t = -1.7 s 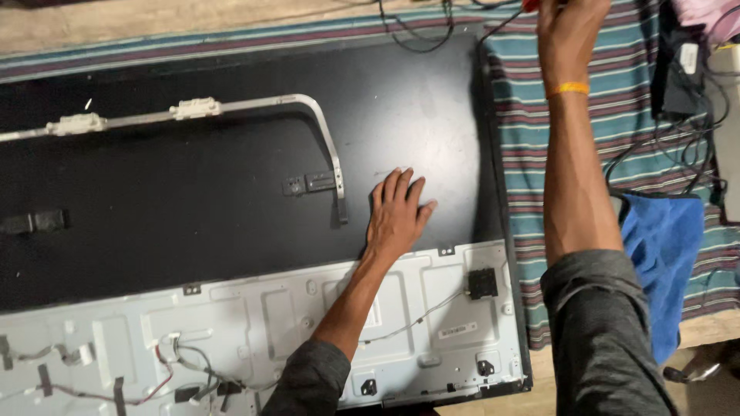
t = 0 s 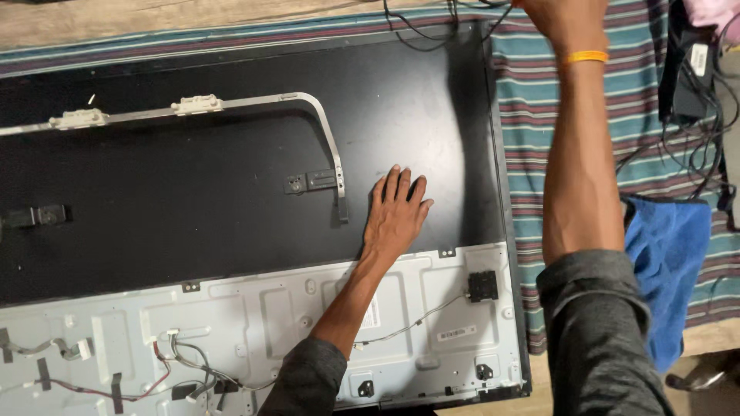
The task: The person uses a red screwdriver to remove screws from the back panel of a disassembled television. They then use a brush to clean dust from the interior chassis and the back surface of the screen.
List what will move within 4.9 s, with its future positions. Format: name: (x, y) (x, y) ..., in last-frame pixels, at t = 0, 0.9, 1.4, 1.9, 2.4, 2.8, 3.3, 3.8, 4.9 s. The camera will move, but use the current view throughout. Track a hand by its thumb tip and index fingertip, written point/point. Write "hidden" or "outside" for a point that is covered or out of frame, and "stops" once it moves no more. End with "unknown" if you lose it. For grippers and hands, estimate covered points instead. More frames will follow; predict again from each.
red-handled screwdriver: hidden outside outside (419, 139) (329, 258) (278, 309) (148, 370) (321, 364) outside
left hand: (431, 202)/(422, 177) (430, 203)/(422, 178) (430, 204)/(421, 179) (314, 239)/(313, 230) outside outside (93, 322)/(103, 323) (236, 311)/(245, 308) (468, 193)/(450, 159)

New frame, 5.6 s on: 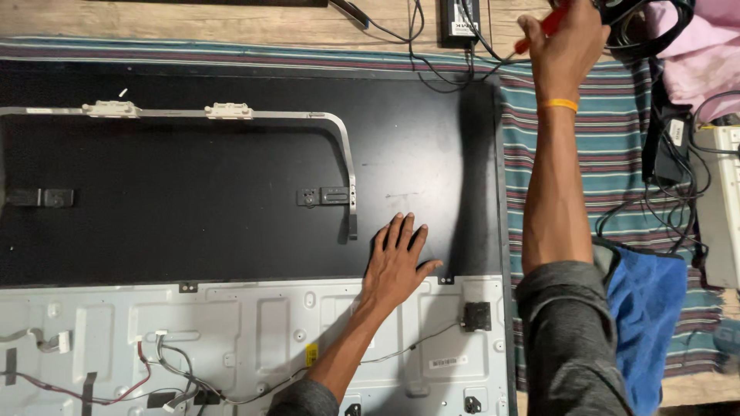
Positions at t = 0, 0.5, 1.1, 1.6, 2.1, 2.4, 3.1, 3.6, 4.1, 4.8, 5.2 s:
red-handled screwdriver: (527, 42) (521, 42) (510, 43) (508, 45) (475, 183) (411, 228) (151, 221) (75, 224) (64, 224) stops
left hand: (439, 262)/(422, 227) (436, 261)/(419, 227) (429, 255)/(413, 221) (427, 257)/(412, 223) (424, 230)/(418, 218) (342, 259)/(342, 252) outside/(9, 377) outside outside outside outside
right hand: (530, 23)/outside (520, 26)/outside (509, 31)/outside (511, 35)/(547, 15) (494, 181)/(521, 177) (406, 212)/(427, 204) (124, 250)/(132, 241) outside outside outside outside

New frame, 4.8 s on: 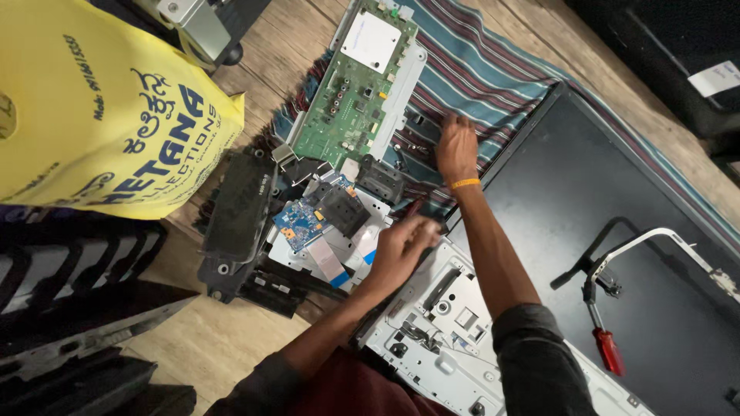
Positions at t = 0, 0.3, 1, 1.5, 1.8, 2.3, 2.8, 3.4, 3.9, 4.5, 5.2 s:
red-handled screwdriver: (604, 337) (604, 337) (604, 337) (604, 337) (604, 337) (581, 351) outside outside outside outside outside
bunch of small screws: hidden hidden hidden hidden (395, 202) (453, 337) (446, 408) outside outside outside outside
left hand: (431, 227)/(438, 228) (393, 163)/(406, 163) (389, 175)/(395, 177) (385, 184)/(393, 182) (382, 191)/(395, 189) (447, 326)/(456, 322) (447, 397)/(455, 392) outside outside outside outside
right hand: (449, 124)/(446, 124) (436, 146)/(435, 143) (450, 132)/(451, 130) (401, 107)/(406, 103) (411, 180)/(413, 177) (571, 353)/(596, 348) outside outside outside outside outside

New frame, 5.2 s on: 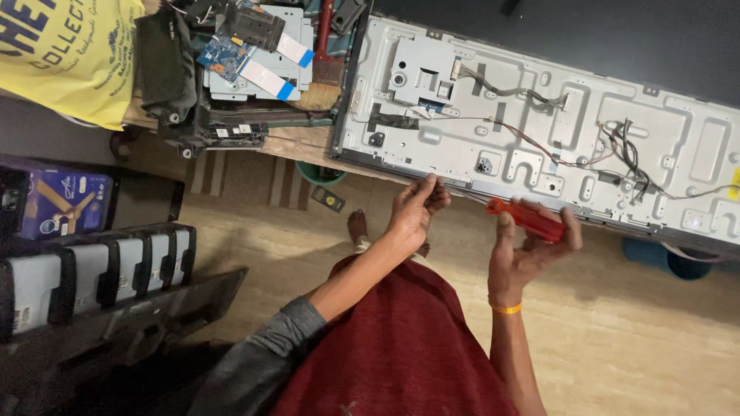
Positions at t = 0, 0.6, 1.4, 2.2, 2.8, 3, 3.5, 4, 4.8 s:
red-handled screwdriver: (509, 210) (497, 169) (447, 133) (423, 133) (432, 136) (429, 140) (432, 144) (431, 141) (441, 136)
bunch of small screws: (432, 198) (405, 201) (382, 200) (380, 211) (379, 209) stops
left hand: (430, 177)/(436, 182) (412, 183)/(423, 185) (382, 188)/(395, 185) (384, 192)/(395, 194) (381, 190)/(394, 196) (380, 188)/(393, 196) (379, 188)/(392, 196) (380, 190)/(391, 199) (380, 187)/(383, 193)
right hand: (507, 208)/(568, 205) (499, 180)/(555, 180) (461, 142)/(501, 113) (453, 145)/(483, 110) (453, 149)/(495, 114) (457, 143)/(489, 115) (456, 157)/(490, 125) (455, 163)/(480, 126) (448, 149)/(484, 125)

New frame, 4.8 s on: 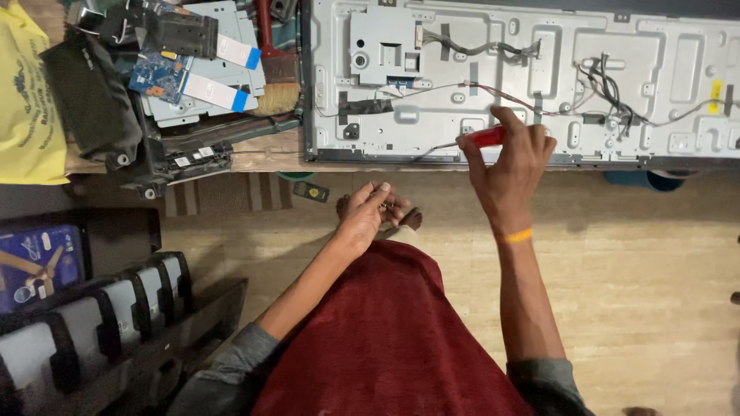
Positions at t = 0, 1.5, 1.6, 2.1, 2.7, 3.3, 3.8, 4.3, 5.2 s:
red-handled screwdriver: (469, 140) (459, 138) (460, 137) (441, 154) (393, 147) (480, 206) (533, 250) (682, 291) (720, 256)
left hand: (386, 185)/(390, 190) (372, 178)/(377, 186) (371, 177)/(377, 184) (347, 182)/(354, 181) (322, 173)/(334, 175) (372, 189)/(376, 188) (411, 194)/(418, 193) (533, 229)/(538, 230) (589, 224)/(581, 232)
right hand: (457, 137)/(496, 105) (464, 144)/(484, 130) (466, 141)/(486, 125) (446, 157)/(486, 142) (401, 158)/(432, 128) (482, 218)/(535, 197) (529, 259)/(597, 254) (693, 298)/outside (717, 260)/outside

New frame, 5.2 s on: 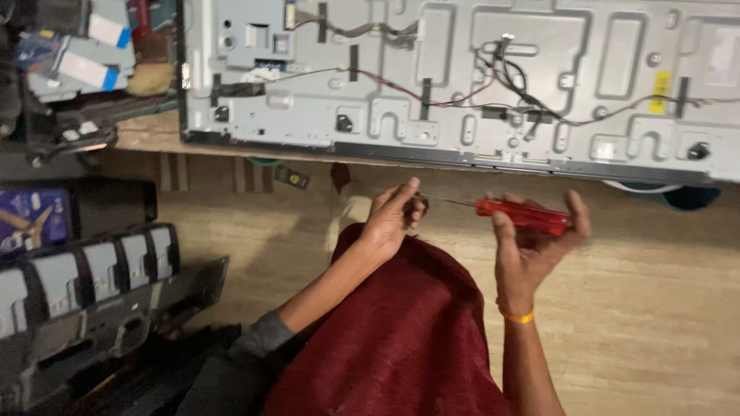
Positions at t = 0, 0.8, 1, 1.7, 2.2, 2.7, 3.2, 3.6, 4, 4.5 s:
red-handled screwdriver: (497, 209) (546, 202) (583, 200) (576, 160) (554, 136) (544, 147) (543, 145) (539, 140) (545, 133) (535, 131)
left hand: (412, 184)/(413, 195) (410, 197)/(417, 193) (409, 199)/(416, 191) (415, 196)/(422, 203) (418, 198)/(429, 202) (421, 205)/(430, 198) (422, 204)/(429, 205) (422, 202)/(429, 206) (425, 199)/(432, 203) (428, 193)/(436, 198)
right hand: (500, 214)/(571, 197) (546, 203)/(624, 202) (578, 200)/(661, 202) (569, 159)/(640, 145) (551, 138)/(597, 99) (548, 136)/(580, 98) (527, 144)/(576, 101) (533, 135)/(571, 99) (531, 138)/(578, 86) (525, 128)/(569, 93)

